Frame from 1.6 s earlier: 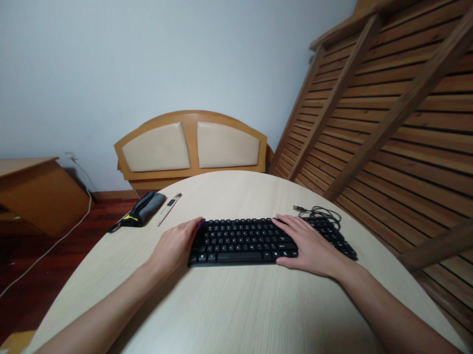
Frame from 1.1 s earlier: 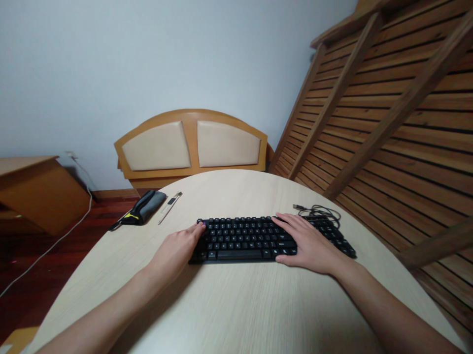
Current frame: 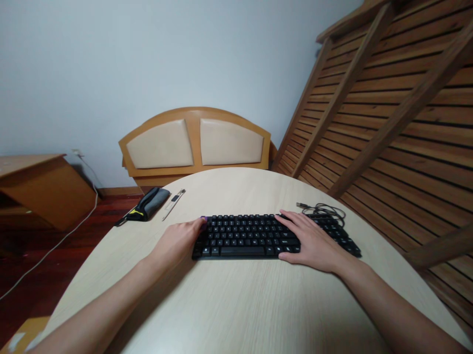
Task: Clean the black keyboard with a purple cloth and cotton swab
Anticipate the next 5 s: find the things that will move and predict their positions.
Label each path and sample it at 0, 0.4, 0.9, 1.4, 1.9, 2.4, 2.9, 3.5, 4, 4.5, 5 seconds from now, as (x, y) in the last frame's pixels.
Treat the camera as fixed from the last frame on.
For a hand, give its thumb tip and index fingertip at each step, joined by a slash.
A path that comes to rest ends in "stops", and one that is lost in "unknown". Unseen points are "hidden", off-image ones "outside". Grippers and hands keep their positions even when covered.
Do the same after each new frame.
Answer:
purple cloth: (203, 221) (204, 230) (203, 221) (204, 220) (200, 222) (198, 223) (199, 226) (199, 227) (195, 235) (202, 232) (207, 229)
left hand: (198, 229)/(205, 224) (201, 236)/(203, 235) (202, 223)/(208, 217) (201, 225)/(209, 221) (197, 222)/(207, 218) (194, 224)/(204, 220) (195, 227)/(205, 222) (194, 227)/(205, 222) (191, 236)/(203, 233) (197, 233)/(212, 228) (204, 227)/(214, 224)

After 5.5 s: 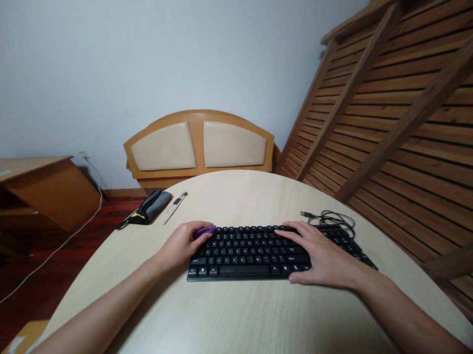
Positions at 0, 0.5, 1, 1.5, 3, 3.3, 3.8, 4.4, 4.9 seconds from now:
purple cloth: (205, 231) (209, 223) (209, 223) (213, 222) (206, 229) (212, 223) (224, 231) (237, 226) (233, 230)
left hand: (212, 233)/(216, 230) (212, 228)/(213, 228) (211, 229)/(214, 228) (217, 227)/(221, 225) (207, 231)/(212, 232) (213, 225)/(217, 227) (215, 231)/(227, 237) (234, 231)/(243, 229) (233, 237)/(238, 230)

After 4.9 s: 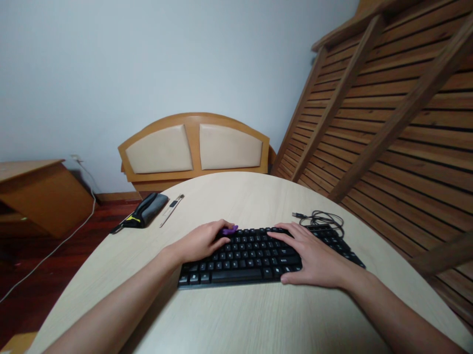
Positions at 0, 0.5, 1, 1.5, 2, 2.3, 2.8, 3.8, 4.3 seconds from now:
purple cloth: (229, 231) (240, 233) (238, 234) (238, 232) (230, 232) (224, 234) (212, 233) (199, 237) (178, 242)
left hand: (230, 239)/(235, 231) (234, 236)/(248, 232) (236, 242)/(245, 235) (237, 239)/(243, 232) (226, 232)/(233, 236) (220, 235)/(227, 238) (205, 235)/(213, 237) (189, 239)/(203, 242) (171, 242)/(180, 246)

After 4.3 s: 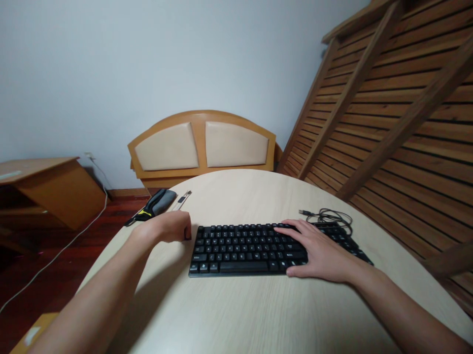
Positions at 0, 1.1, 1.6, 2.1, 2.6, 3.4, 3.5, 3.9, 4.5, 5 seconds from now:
black keyboard: (275, 248) (274, 249) (272, 250) (271, 251) (269, 253) (266, 257) (266, 257) (265, 257) (269, 258) (274, 256)
purple cloth: (187, 235) (236, 228) (240, 228) (243, 230) (250, 231) (250, 231) (250, 231) (242, 233) (230, 236) (224, 235)
left hand: (181, 235)/(189, 239) (231, 227)/(240, 229) (236, 227)/(242, 228) (239, 229)/(246, 230) (241, 233)/(249, 233) (244, 234)/(254, 233) (243, 234)/(253, 233) (233, 235)/(245, 239) (220, 236)/(230, 242) (213, 236)/(225, 241)
right hand: (288, 272)/(274, 230) (287, 274)/(273, 231) (287, 276)/(272, 232) (286, 277)/(271, 233) (284, 283)/(269, 235) (283, 286)/(266, 236) (283, 286)/(266, 236) (283, 287)/(266, 236) (287, 287)/(269, 237) (293, 282)/(274, 235)

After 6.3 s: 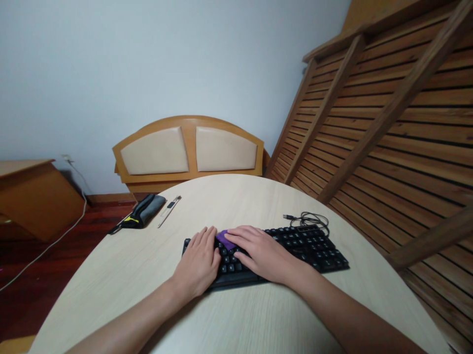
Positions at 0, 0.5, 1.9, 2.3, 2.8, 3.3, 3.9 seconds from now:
purple cloth: (226, 239) (242, 233) (260, 233) (275, 229) (272, 230) (278, 228) (249, 238)
left hand: (217, 248)/(219, 230) (224, 252)/(217, 230) (231, 283)/(226, 239) stops
right hand: (236, 254)/(222, 239) (249, 234)/(237, 237) (260, 237)/(257, 237) (282, 230)/(272, 231) (276, 234)/(267, 237) (279, 230)/(271, 232) (248, 239)/(245, 240)

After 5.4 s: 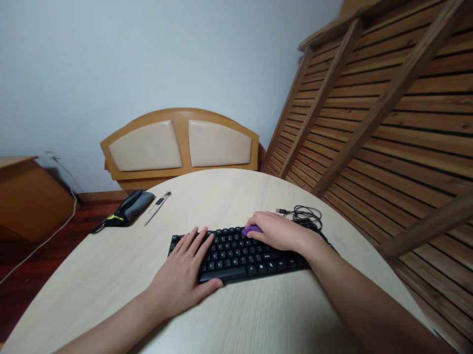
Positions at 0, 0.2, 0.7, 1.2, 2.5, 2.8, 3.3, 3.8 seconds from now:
purple cloth: (252, 231) (262, 228) (285, 223) (286, 224) (291, 220) (274, 215) (275, 219) (282, 219)
right hand: (248, 233)/(248, 233) (257, 232)/(256, 232) (283, 227)/(281, 226) (285, 230)/(281, 230) (294, 224)/(286, 222) (271, 222)/(269, 222) (275, 226)/(270, 225) (285, 224)/(279, 224)

